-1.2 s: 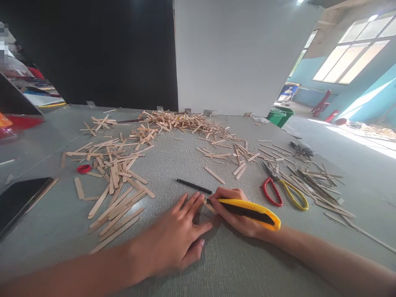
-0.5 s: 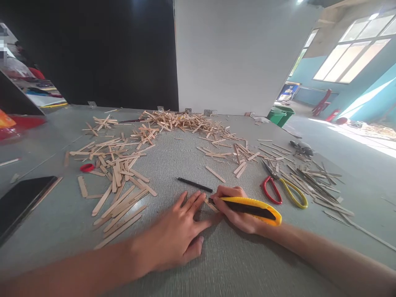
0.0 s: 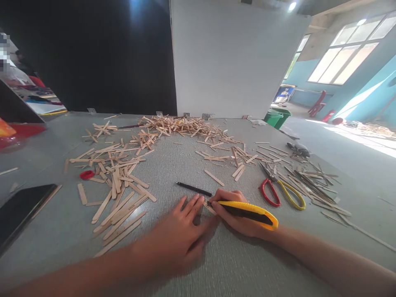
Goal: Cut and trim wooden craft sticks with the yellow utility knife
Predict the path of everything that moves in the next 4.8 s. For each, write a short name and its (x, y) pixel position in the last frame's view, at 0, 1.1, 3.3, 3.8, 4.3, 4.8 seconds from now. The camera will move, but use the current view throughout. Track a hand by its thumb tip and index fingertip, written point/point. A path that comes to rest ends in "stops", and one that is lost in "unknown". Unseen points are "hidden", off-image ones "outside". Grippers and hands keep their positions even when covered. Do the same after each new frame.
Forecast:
yellow utility knife: (246, 213) (247, 227) (215, 177) (218, 185) (213, 179) (243, 231)
marked wooden craft stick: (209, 208) (200, 208) (161, 186) (158, 187) (157, 189) (184, 164)
left hand: (200, 240)/(220, 214) (200, 200)/(199, 211) (222, 240)/(248, 232) (228, 248)/(253, 243) (218, 238)/(240, 220) (217, 250)/(244, 207)
right hand: (212, 204)/(215, 211) (214, 223)/(208, 218) (189, 207)/(193, 200) (181, 209)/(187, 202) (190, 187)/(187, 189) (210, 190)/(202, 179)

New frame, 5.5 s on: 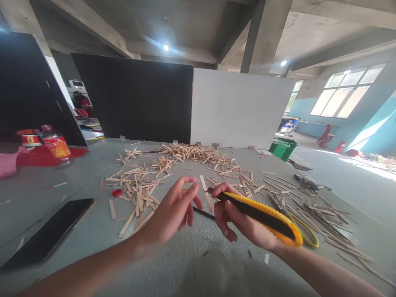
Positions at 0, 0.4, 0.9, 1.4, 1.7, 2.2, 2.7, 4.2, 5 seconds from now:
yellow utility knife: (257, 214) (256, 219) (239, 234) (267, 213) (257, 216) (241, 237) (241, 239) (236, 237) (241, 235)
marked wooden craft stick: (206, 193) (207, 215) (207, 209) (220, 197) (212, 229) (214, 238) (217, 240) (212, 238) (210, 236)
left hand: (202, 181)/(201, 185) (208, 193)/(200, 205) (205, 201)/(199, 205) (207, 191)/(208, 197) (209, 219)/(207, 230) (209, 230)/(201, 242) (210, 235)/(203, 247) (213, 242)/(201, 245) (214, 242)/(200, 245)
right hand: (223, 198)/(216, 201) (217, 220)/(210, 211) (235, 223)/(229, 211) (248, 195)/(261, 191) (241, 215)/(244, 207) (232, 237)/(233, 244) (233, 239)/(232, 244) (233, 235)/(234, 244) (233, 235)/(233, 242)

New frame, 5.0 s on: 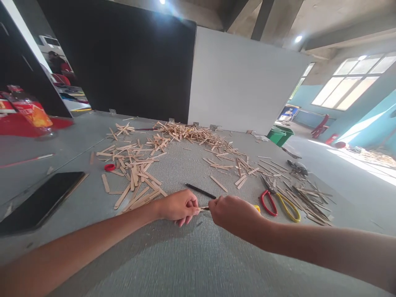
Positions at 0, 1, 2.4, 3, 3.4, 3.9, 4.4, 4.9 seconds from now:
yellow utility knife: (232, 210) (236, 185) (246, 196) (244, 214) (247, 209) (242, 207) (248, 206) (233, 202)
marked wooden craft stick: (204, 210) (200, 172) (215, 170) (209, 173) (209, 166) stops
left hand: (207, 215)/(193, 217) (201, 177)/(199, 182) (202, 189)/(208, 194) (210, 186)/(208, 190) (202, 183)/(198, 200) (200, 183)/(194, 196) (201, 188)/(195, 201) (199, 189)/(194, 203)
right hand: (225, 209)/(224, 215) (230, 189)/(233, 187) (246, 202)/(239, 176) (243, 202)/(225, 219) (241, 206)/(227, 213) (221, 191)/(219, 207) (226, 195)/(224, 213) (224, 201)/(219, 214)

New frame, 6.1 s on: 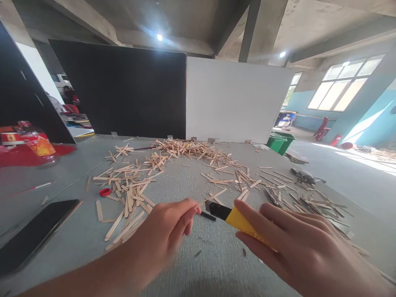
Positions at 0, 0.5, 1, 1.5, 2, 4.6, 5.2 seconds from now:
yellow utility knife: (247, 226) (243, 222) (240, 227) (240, 236) (250, 233) hidden hidden
marked wooden craft stick: (214, 197) (213, 197) (213, 199) (212, 199) (216, 206) (211, 254) (191, 224)
left hand: (197, 208)/(190, 233) (192, 210)/(189, 229) (191, 216)/(189, 234) (190, 222)/(190, 237) (192, 227)/(191, 243) outside/(219, 268) (213, 243)/(202, 235)
right hand: (247, 233)/(237, 205) (242, 230)/(230, 204) (246, 240)/(232, 209) (255, 239)/(238, 208) (253, 249)/(237, 216) unknown

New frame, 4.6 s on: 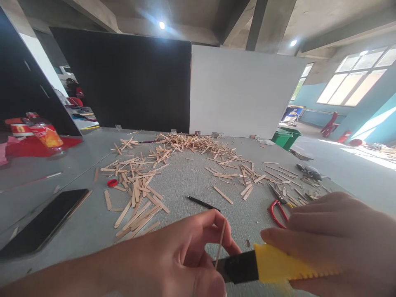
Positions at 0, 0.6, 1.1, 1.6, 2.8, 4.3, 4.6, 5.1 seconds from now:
yellow utility knife: hidden hidden (272, 206) (247, 233) (246, 244) stops
marked wooden craft stick: (220, 243) (200, 215) (199, 196) (209, 228) (216, 229) (217, 235) stops
left hand: (246, 293)/(227, 257) (222, 233)/(211, 225) (213, 199)/(204, 207) (210, 219)/(205, 220) (213, 228)/(205, 235) (217, 231)/(204, 243) (215, 229)/(204, 243) (214, 230)/(203, 243)

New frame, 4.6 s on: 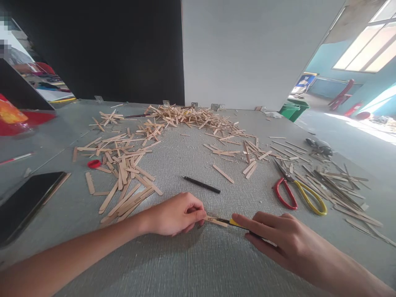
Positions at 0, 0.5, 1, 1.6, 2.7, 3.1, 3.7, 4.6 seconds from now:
yellow utility knife: (249, 230) (249, 230) (246, 229) (247, 229) (243, 229) (233, 220) (236, 225) (230, 218)
left hand: (212, 215)/(199, 229) (211, 215)/(198, 229) (208, 213)/(196, 228) (208, 214)/(196, 229) (207, 218)/(197, 231) stops
right hand: (251, 235)/(231, 219) (249, 235)/(230, 218) (247, 235)/(228, 219) (247, 234)/(228, 220) (246, 235)/(226, 222) (239, 213)/(240, 226) (250, 232)/(235, 234) (236, 215)/(238, 227)

